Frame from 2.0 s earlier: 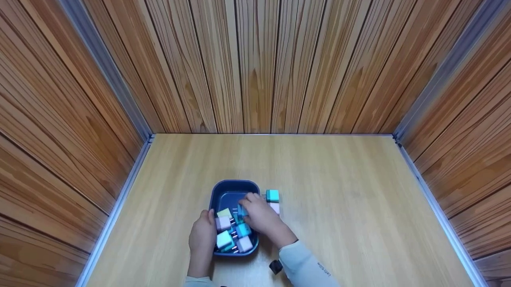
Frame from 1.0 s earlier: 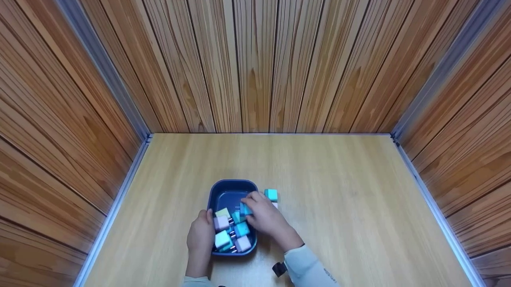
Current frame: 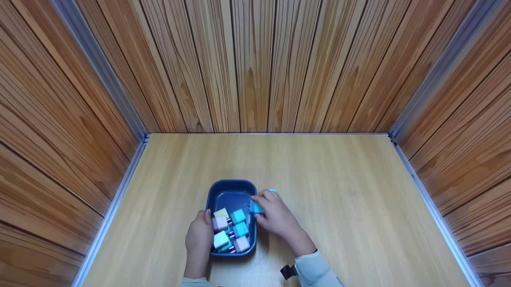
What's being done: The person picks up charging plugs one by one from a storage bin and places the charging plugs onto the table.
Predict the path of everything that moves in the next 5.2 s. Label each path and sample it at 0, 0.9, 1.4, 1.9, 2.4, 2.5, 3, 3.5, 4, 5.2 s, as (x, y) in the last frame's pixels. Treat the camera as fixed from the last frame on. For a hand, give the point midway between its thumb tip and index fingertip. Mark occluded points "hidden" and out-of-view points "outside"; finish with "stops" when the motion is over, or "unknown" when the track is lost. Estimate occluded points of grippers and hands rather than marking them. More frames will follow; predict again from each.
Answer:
blue charging plug: (257, 207) (267, 207) (268, 209) (269, 211) (268, 214) (268, 214) (269, 216) (269, 219) (268, 222) (268, 223)
right hand: (256, 204) (268, 205) (269, 206) (270, 209) (269, 211) (269, 212) (270, 214) (270, 217) stops

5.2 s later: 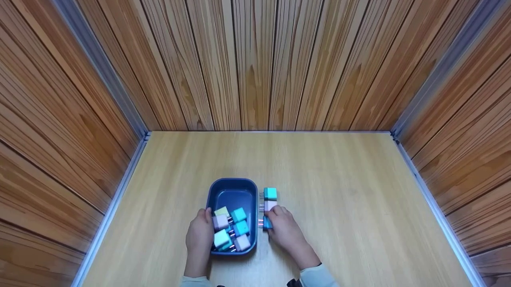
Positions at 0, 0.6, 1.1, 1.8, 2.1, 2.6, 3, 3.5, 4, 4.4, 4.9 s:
right hand: (269, 218) (271, 219) (270, 220) (266, 215) (261, 213) (241, 222) (227, 229) (222, 235) stops

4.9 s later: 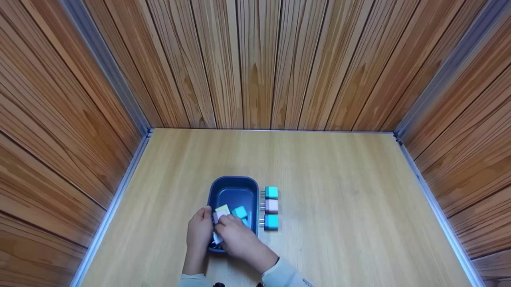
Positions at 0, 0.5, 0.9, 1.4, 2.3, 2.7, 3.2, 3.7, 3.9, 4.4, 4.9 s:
pale mint-white charging plug: (219, 237) (219, 237) (220, 237) (226, 233) (236, 230) (242, 229) (249, 229) (256, 228) (258, 228) (264, 227) (269, 227)
right hand: (220, 234) (220, 235) (223, 234) (227, 231) (238, 230) (243, 229) (250, 229) (256, 228) (258, 228) (264, 228) (269, 228)

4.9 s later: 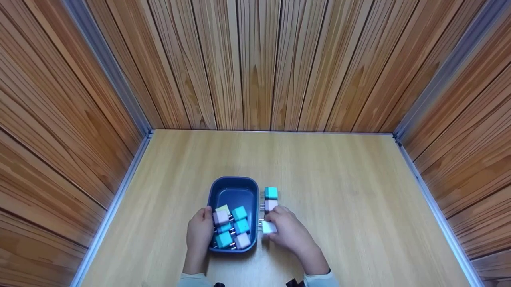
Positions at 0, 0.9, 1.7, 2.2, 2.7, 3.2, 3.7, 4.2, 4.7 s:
pale mint-white charging plug: (269, 227) (272, 231) (270, 235) (269, 236) (269, 237) (269, 237) (269, 238) (269, 237) (273, 236)

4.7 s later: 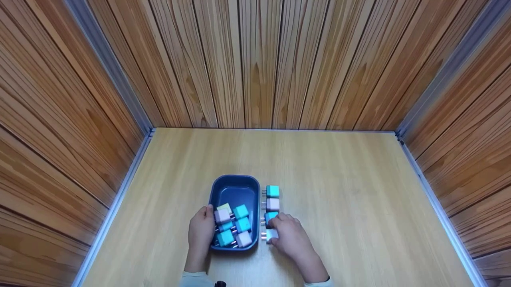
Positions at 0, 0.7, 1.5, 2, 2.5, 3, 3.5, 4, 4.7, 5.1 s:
pink charging plug: (223, 215) (223, 215) (223, 215) (223, 215) (223, 215) (221, 215) (220, 216) (221, 216) (228, 216) (233, 213)
right hand: (272, 231) (261, 222) (239, 219) (229, 216) (225, 214) (223, 214) (222, 215) (221, 215) (230, 214) (234, 212)

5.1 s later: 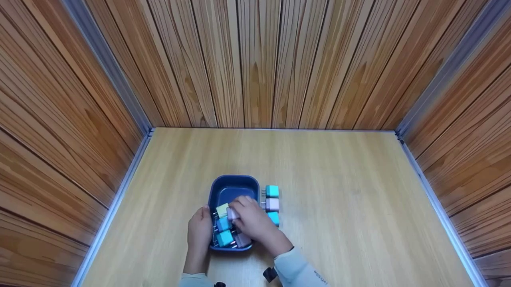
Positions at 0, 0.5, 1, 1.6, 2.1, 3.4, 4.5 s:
pink charging plug: (232, 213) (238, 209) (248, 203) (256, 198) (264, 193) (282, 189) (288, 190)
right hand: (234, 212) (239, 209) (249, 203) (258, 196) (266, 192) (286, 188) (292, 189)

